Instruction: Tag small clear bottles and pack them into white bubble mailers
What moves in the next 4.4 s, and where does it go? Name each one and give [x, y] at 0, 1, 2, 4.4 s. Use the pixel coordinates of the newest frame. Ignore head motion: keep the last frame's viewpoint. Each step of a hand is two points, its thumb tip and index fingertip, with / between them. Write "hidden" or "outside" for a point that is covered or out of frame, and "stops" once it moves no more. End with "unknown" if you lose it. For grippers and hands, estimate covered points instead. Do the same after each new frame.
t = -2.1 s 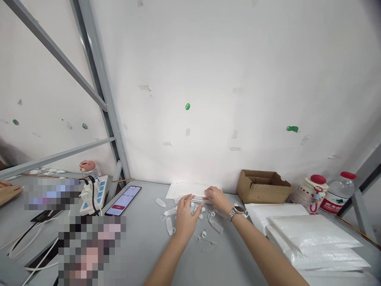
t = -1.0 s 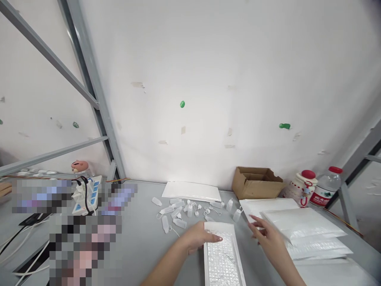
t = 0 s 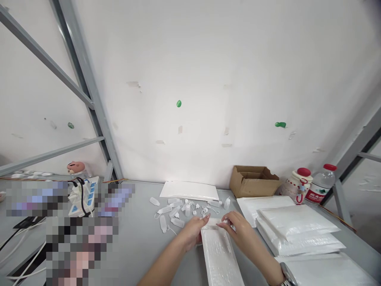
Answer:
white bubble mailer: [221, 256] [209, 259] [211, 251] [210, 256]
left hand: [212, 213]/[213, 223] [213, 214]/[217, 221] [208, 209]/[213, 220] [203, 208]/[209, 220]
right hand: [221, 221]/[223, 224] [217, 230]/[220, 232] [227, 198]/[225, 199] [205, 217]/[207, 224]

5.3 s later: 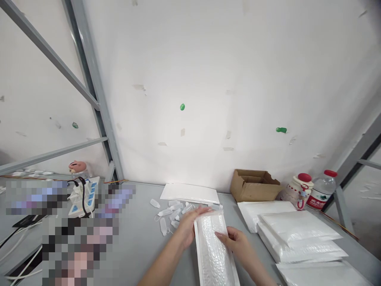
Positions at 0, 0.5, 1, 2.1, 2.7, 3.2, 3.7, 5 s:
white bubble mailer: [215, 251] [246, 251] hidden [299, 215] stops
small clear bottle: hidden hidden [210, 225] [209, 223] [216, 218] [220, 214] [213, 218] [213, 220]
small white string tag: hidden hidden [197, 233] [197, 233] [197, 228] [204, 229] [200, 212] [206, 213]
left hand: [201, 203]/[210, 208] [210, 212]/[215, 210] [195, 204]/[197, 201] [183, 198]/[183, 198] [198, 228]/[199, 226] [210, 230]/[208, 231] [203, 209]/[201, 206] [207, 212]/[209, 212]
right hand: [217, 230]/[218, 239] [260, 218]/[264, 231] unknown

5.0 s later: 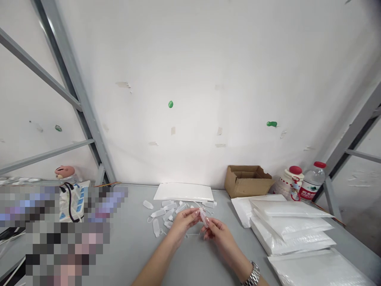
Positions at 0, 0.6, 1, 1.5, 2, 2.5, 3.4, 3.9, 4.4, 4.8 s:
left hand: [199, 211]/[202, 210] [200, 213]/[202, 211] [200, 212]/[204, 211] [200, 211]/[204, 212] [201, 211]/[197, 211] [201, 211]/[197, 212] [203, 215]/[199, 213] stops
right hand: [207, 218]/[202, 222] [204, 225]/[203, 217] [205, 222]/[201, 218] [204, 224]/[203, 219] [205, 219]/[201, 221] [202, 223]/[201, 227] [203, 223]/[203, 226] [202, 225]/[203, 225] [203, 221]/[201, 223] [205, 223]/[205, 222]

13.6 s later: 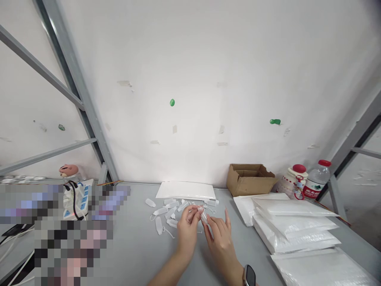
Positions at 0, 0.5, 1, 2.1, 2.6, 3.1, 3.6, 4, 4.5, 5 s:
left hand: [201, 210]/[198, 210] [203, 212]/[200, 214] [201, 210]/[197, 206] [202, 211]/[199, 208] [202, 211]/[197, 208] [201, 211]/[198, 210] [202, 212]/[198, 209] [202, 214]/[196, 208] [202, 213]/[198, 209] [201, 208]/[194, 201]

